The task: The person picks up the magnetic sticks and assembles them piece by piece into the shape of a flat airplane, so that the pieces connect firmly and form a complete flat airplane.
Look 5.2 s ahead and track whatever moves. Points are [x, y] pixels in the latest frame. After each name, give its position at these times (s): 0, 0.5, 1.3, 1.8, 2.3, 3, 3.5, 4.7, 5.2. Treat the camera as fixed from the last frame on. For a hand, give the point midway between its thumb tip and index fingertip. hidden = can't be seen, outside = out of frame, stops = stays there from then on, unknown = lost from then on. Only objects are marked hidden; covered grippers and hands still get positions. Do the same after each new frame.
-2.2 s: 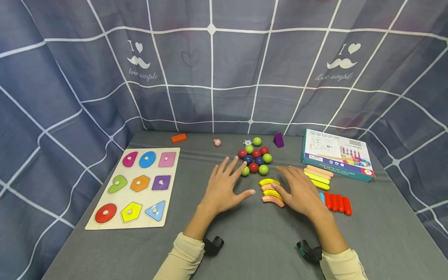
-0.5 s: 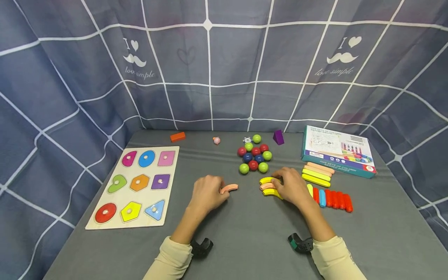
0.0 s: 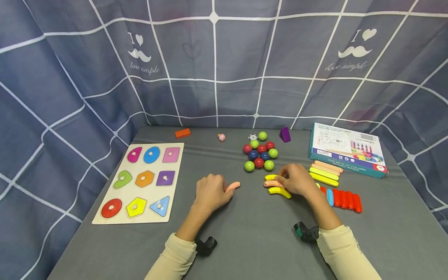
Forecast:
peach curved magnetic stick: [232, 186] [232, 187] [228, 206] [228, 206] [228, 206] [227, 211] [228, 211] [223, 213] [223, 213]
yellow curved magnetic stick: [272, 177] [249, 177] [238, 185] [231, 183] [230, 184] stops
short blue magnetic stick: [303, 188] [303, 188] [303, 188] [300, 185] [297, 182] [244, 184] [244, 186] [242, 187] [239, 187]
right hand: [278, 180] [255, 179] [240, 186] [290, 177] [300, 186] [240, 188] [241, 190] [302, 182] [267, 166]

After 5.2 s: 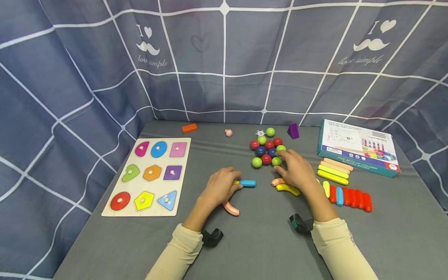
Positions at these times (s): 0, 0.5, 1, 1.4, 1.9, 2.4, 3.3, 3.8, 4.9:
peach curved magnetic stick: [230, 209] [230, 209] [222, 210] [222, 211] [219, 212] [219, 215] [217, 222] stops
short blue magnetic stick: [247, 184] [245, 182] [241, 184] [241, 185] [239, 187] [239, 190] stops
green magnetic ball: [277, 161] [262, 177] [254, 185] [254, 186] [253, 190] [253, 191] [250, 193] stops
short lime magnetic stick: [318, 184] [318, 184] [318, 184] [314, 181] [308, 179] [258, 174] [249, 181] stops
green magnetic ball: [257, 163] [257, 163] [257, 163] [257, 163] [257, 163] [257, 163] [257, 163] [256, 162] [247, 169]
left hand: [241, 185] [238, 185] [242, 188] [242, 188] [242, 192] [241, 194] [246, 200] stops
right hand: [275, 163] [262, 179] [254, 186] [308, 179] [308, 182] [256, 169] [249, 174] [255, 163] [259, 167]

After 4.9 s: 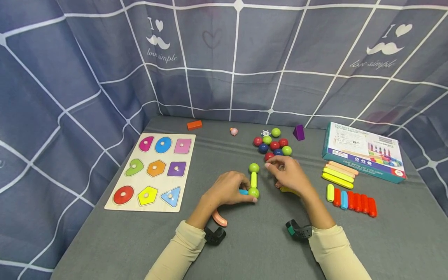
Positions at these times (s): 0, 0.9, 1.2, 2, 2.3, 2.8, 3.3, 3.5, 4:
peach curved magnetic stick: [219, 219] [219, 219] [219, 219] [219, 219] [218, 223] [217, 223] [220, 229] stops
short blue magnetic stick: [244, 192] [243, 192] [243, 191] [244, 192] [245, 196] [245, 198] [240, 199] stops
green magnetic ball: [253, 193] [254, 193] [253, 192] [254, 193] [255, 198] [254, 200] [255, 201] [255, 201] [254, 205]
short lime magnetic stick: [253, 180] [254, 180] [253, 179] [255, 179] [257, 185] [256, 186] [256, 187] [256, 188] [256, 191]
green magnetic ball: [253, 168] [254, 168] [253, 167] [255, 168] [258, 172] [257, 174] [258, 174] [258, 174] [258, 178]
peach curved magnetic stick: [278, 184] [278, 177] [275, 182] [277, 175] [272, 162] [267, 164] stops
left hand: [251, 199] [251, 199] [251, 197] [251, 199] [251, 205] [251, 206] [254, 175] [255, 179] [257, 175]
right hand: [266, 167] [280, 181] [276, 186] [277, 180] [272, 164] [268, 163] [268, 163] [269, 163] [265, 164]

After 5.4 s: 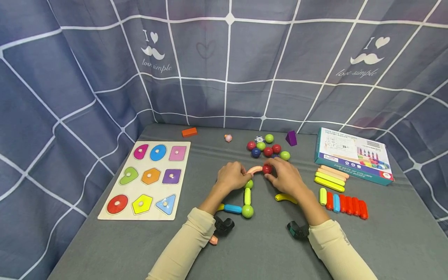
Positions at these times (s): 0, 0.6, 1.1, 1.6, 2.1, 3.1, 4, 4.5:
long yellow magnetic stick: [330, 184] [327, 183] [325, 182] [315, 173] [270, 182] [269, 187] stops
yellow curved magnetic stick: [286, 198] [286, 198] [286, 198] [286, 198] [286, 198] [291, 200] [302, 199] [302, 199]
left hand: [248, 178] [248, 178] [248, 178] [253, 173] [252, 173] [253, 173] [258, 210] [252, 218]
right hand: [264, 171] [300, 172] [328, 185] [313, 175] [269, 179] [278, 182] [289, 158] [285, 164]

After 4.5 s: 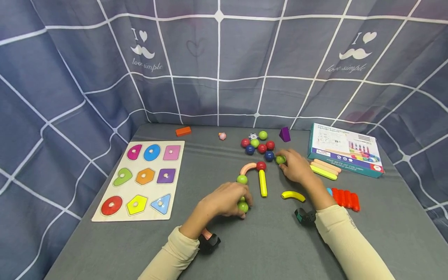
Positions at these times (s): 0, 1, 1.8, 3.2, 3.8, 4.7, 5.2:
short blue magnetic stick: [228, 205] [228, 205] [228, 205] [235, 197] [236, 197] hidden hidden
green magnetic ball: [243, 207] [242, 203] [242, 203] [243, 199] [243, 197] stops
short lime magnetic stick: [242, 198] [241, 190] [241, 190] [241, 181] stops
green magnetic ball: [242, 180] hidden hidden [240, 173] stops
red magnetic ball: [261, 166] [259, 161] [258, 162] [257, 159] [256, 158] [259, 159] [261, 161]
long yellow magnetic stick: [263, 184] [260, 178] [262, 178] [262, 175] [261, 172] [264, 173] [264, 176]
green magnetic ball: [280, 159] [271, 191] [270, 196] [267, 192] [268, 191] [270, 190] [266, 195]
short lime magnetic stick: [316, 192] [316, 192] [316, 192] [289, 180] [258, 198] [255, 193] [253, 195]
left hand: [247, 215] [257, 172] [259, 163] [245, 205] [247, 204] [248, 199] [246, 200]
right hand: [278, 160] [267, 195] [266, 199] [287, 186] [254, 204] [265, 195] [262, 199]

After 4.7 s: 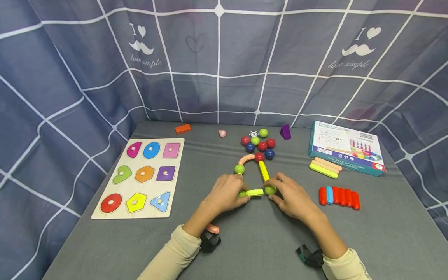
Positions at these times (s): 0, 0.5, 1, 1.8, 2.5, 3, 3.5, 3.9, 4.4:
peach curved magnetic stick: [212, 228] [211, 228] [209, 224] [215, 217] [217, 217] [217, 214] stops
green magnetic ball: [242, 194] [240, 194] [238, 192] [241, 185] stops
green magnetic ball: [239, 169] [240, 169] [241, 167] [242, 161] stops
short red magnetic stick: [323, 196] [323, 196] [323, 196] [322, 198] [305, 191] [242, 216] [236, 212] [231, 214] [227, 214]
left hand: [248, 197] [246, 198] [243, 197] [245, 188] [216, 224] [217, 221] [216, 220] [220, 221] [220, 220]
right hand: [265, 194] [262, 197] [263, 196] [321, 193] [301, 187] [235, 220] [235, 218] [230, 219] [262, 168]

